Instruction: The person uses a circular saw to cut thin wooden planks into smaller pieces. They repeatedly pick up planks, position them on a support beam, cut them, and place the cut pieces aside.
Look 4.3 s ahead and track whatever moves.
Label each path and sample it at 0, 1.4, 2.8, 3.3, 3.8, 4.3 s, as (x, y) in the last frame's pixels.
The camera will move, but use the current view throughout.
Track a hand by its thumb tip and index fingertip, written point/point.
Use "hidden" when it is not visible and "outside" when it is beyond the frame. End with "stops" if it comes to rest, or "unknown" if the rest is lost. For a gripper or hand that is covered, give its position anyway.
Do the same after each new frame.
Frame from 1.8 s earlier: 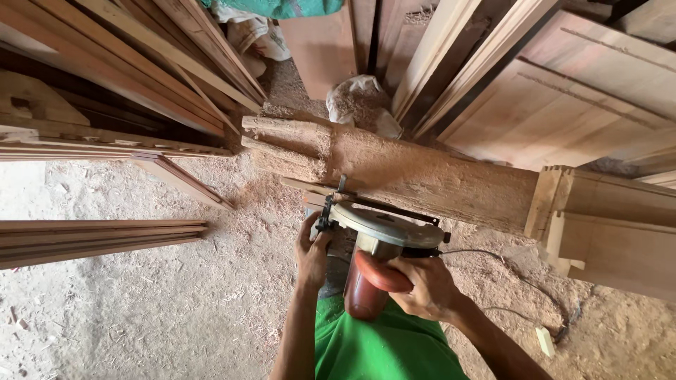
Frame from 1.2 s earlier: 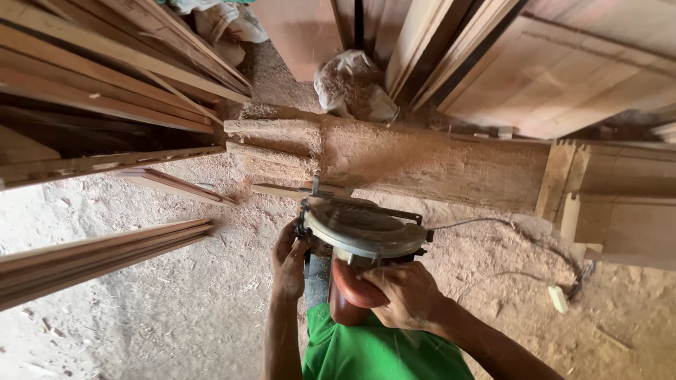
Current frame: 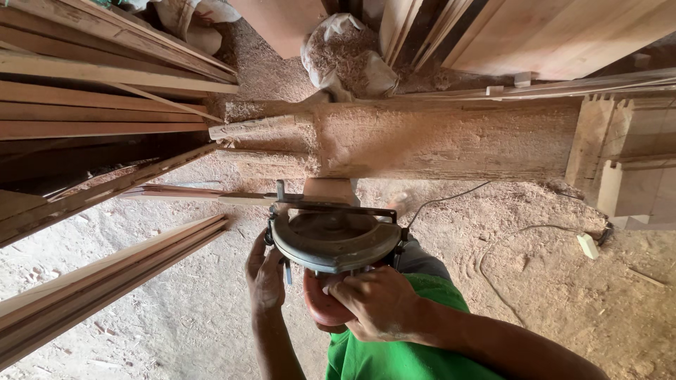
circular saw with red handle: (334, 251) (431, 265) (350, 247) (334, 244) (298, 249) (461, 266)
left hand: (279, 246)/(275, 226) (353, 256)/(329, 229) (294, 244)/(287, 226) (280, 242)/(274, 225) (246, 250)/(235, 231) (294, 227)/(320, 217)
right hand: (347, 313)/(335, 290) (428, 312)/(422, 291) (375, 298)/(363, 283) (356, 294)/(343, 280) (321, 295)/(305, 281) (452, 323)/(434, 295)

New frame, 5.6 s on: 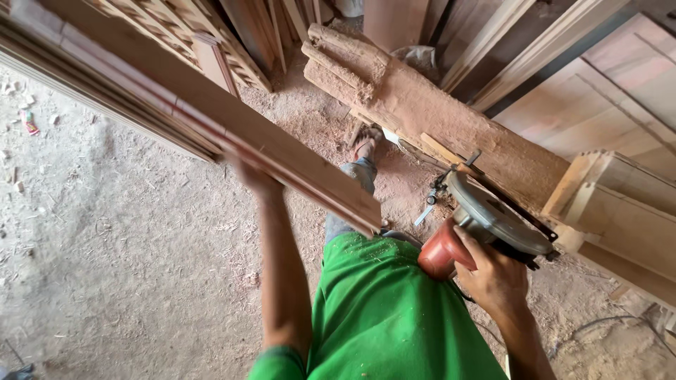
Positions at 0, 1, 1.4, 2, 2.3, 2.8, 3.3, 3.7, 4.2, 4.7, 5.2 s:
circular saw with red handle: (484, 226) (501, 251) (497, 252) (492, 237) (495, 226) (429, 157) (419, 146) (406, 145) (388, 145) (372, 138) (360, 134)
wooden plank with slotted ends: (227, 129) (329, 114) (359, 115) (374, 114) (370, 112) (359, 115) stops
left hand: (233, 154)/(239, 127) (356, 124)/(311, 86) (378, 121)/(331, 96) (389, 109)/(344, 91) (389, 110)/(364, 88) (376, 136)/(364, 115) (368, 134)/(364, 116) (360, 125)/(359, 114) (344, 124)/(347, 115) (329, 118)/(331, 109) (318, 113)/(319, 105)
right hand: (459, 257)/(457, 228) (465, 280)/(469, 245) (461, 285)/(466, 247) (462, 272)/(464, 234) (468, 257)/(471, 226) (431, 188)/(432, 155) (420, 174)/(422, 163) (406, 172)/(407, 160) (397, 172)/(393, 154) (376, 162)/(376, 141) (361, 152)/(362, 132)

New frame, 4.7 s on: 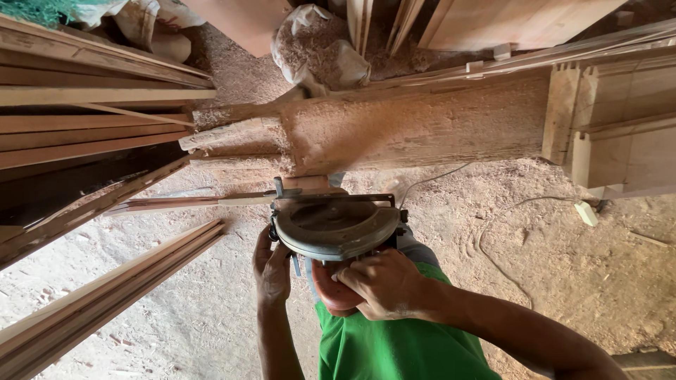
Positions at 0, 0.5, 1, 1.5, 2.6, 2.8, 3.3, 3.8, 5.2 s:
circular saw with red handle: (336, 243) (322, 244) (280, 250) (414, 251) (351, 236) (343, 237) (324, 236) (305, 234) (503, 278)
wooden plank with slotted ends: (306, 186) (306, 186) (306, 186) (306, 186) (306, 186) (306, 186) (306, 186) (306, 186) (325, 199)
left hand: (285, 240)/(279, 221) (272, 239)/(266, 222) (232, 255)/(222, 236) (313, 256)/(305, 236) (302, 239)/(295, 221) (295, 240)/(287, 222) (273, 240)/(267, 225) (253, 244)/(245, 229) (312, 197)/(321, 199)
right hand: (358, 296)/(343, 278) (338, 296)/(325, 277) (310, 301)/(285, 279) (412, 299)/(395, 277) (388, 284)/(371, 268) (382, 284)/(362, 265) (354, 281)/(342, 268) (327, 277)/(312, 262) (486, 318)/(468, 286)

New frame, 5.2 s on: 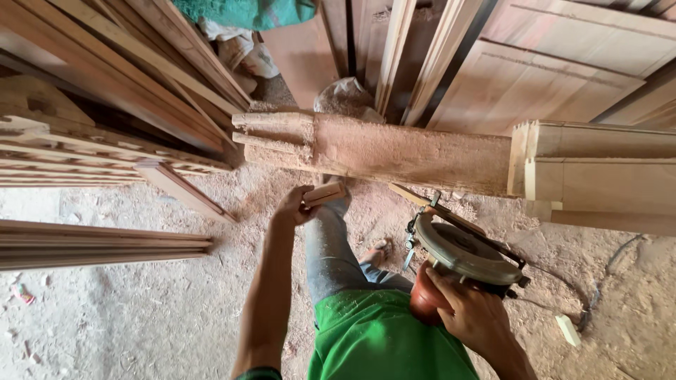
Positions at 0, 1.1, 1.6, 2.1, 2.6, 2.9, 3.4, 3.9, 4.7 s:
circular saw with red handle: (461, 262) (365, 194) (359, 196) (333, 200) (315, 203) (306, 203) (294, 192) (397, 199) (356, 202)
wooden plank with slotted ends: (322, 195) (310, 177) stops
left hand: (314, 179)/(319, 187) (321, 200)/(310, 182) (313, 198)/(307, 183) (289, 196)/(287, 185) (271, 199)/(269, 190) (259, 198)/(257, 189) (231, 203)/(232, 190) (309, 218)/(303, 205) (310, 203)/(307, 189)
right hand: (442, 305)/(429, 265) (372, 227)/(362, 202) (367, 225)/(364, 212) (341, 228)/(335, 215) (321, 228)/(313, 209) (309, 228)/(301, 207) (313, 252)/(296, 212) (384, 240)/(385, 221) (375, 236)/(365, 221)

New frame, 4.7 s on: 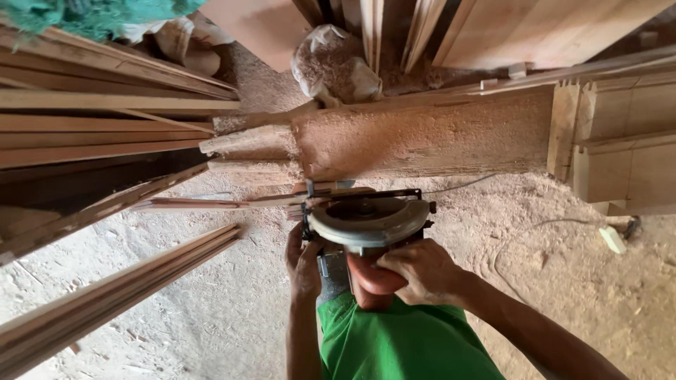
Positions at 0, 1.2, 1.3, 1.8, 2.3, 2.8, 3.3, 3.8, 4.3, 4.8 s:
circular saw with red handle: (368, 234) (323, 239) (317, 238) (286, 245) (464, 275) (502, 297) (492, 292) (503, 295) (528, 291) (510, 286)
wooden plank with slotted ends: (300, 208) (300, 208) (300, 208) (300, 208) (313, 201) (305, 227) (273, 288) (260, 318) (241, 332) (196, 374)
left hand: (317, 240)/(311, 220) (279, 243)/(274, 227) (274, 244)/(270, 229) (241, 258)/(236, 238) (294, 186)/(328, 177) (284, 223)/(320, 207) (249, 299)/(279, 266) (252, 316)/(258, 321) (245, 319)/(241, 319) (232, 378)/(206, 339)
right hand: (396, 281)/(381, 267) (346, 281)/(334, 268) (340, 279)/(329, 268) (315, 285)/(291, 268) (455, 330)/(432, 297) (478, 339)/(464, 316) (472, 328)/(450, 308) (479, 328)/(462, 312) (494, 321)/(482, 293) (484, 315)/(471, 285)

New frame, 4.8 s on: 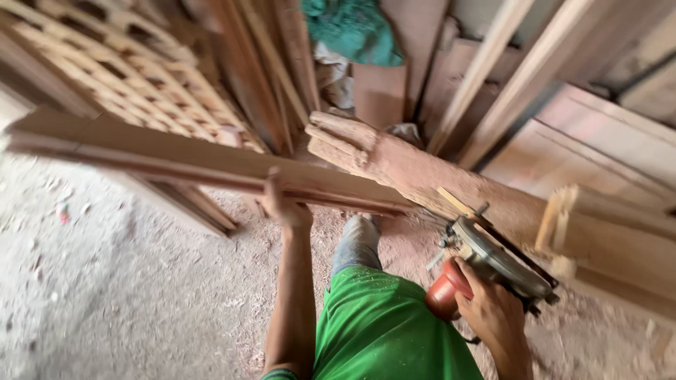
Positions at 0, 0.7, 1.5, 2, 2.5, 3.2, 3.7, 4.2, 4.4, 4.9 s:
circular saw with red handle: (490, 266) (480, 256) (455, 237) (433, 234) (402, 233) (394, 216) (440, 188) (457, 180) (436, 177) (380, 186)
wooden plank with slotted ends: (243, 172) (316, 173) (209, 109) (133, 166) (150, 214) (189, 235) (262, 223) (284, 234) (257, 231) (207, 188)
left hand: (282, 173)/(262, 165) (347, 220)/(296, 189) (256, 153)/(217, 108) (71, 179)/(102, 141) (150, 189)/(134, 182) (153, 214)/(162, 203) (223, 221)/(248, 201) (251, 220)/(268, 208) (233, 216)/(250, 205) (191, 179)/(209, 170)
right hand: (458, 294)/(459, 259) (459, 281)/(457, 248) (439, 257)/(435, 229) (411, 249)/(417, 227) (370, 255)/(371, 220) (359, 249)/(362, 213) (414, 213)/(418, 178) (437, 199)/(442, 170) (414, 197)/(423, 168) (357, 204)/(374, 180)

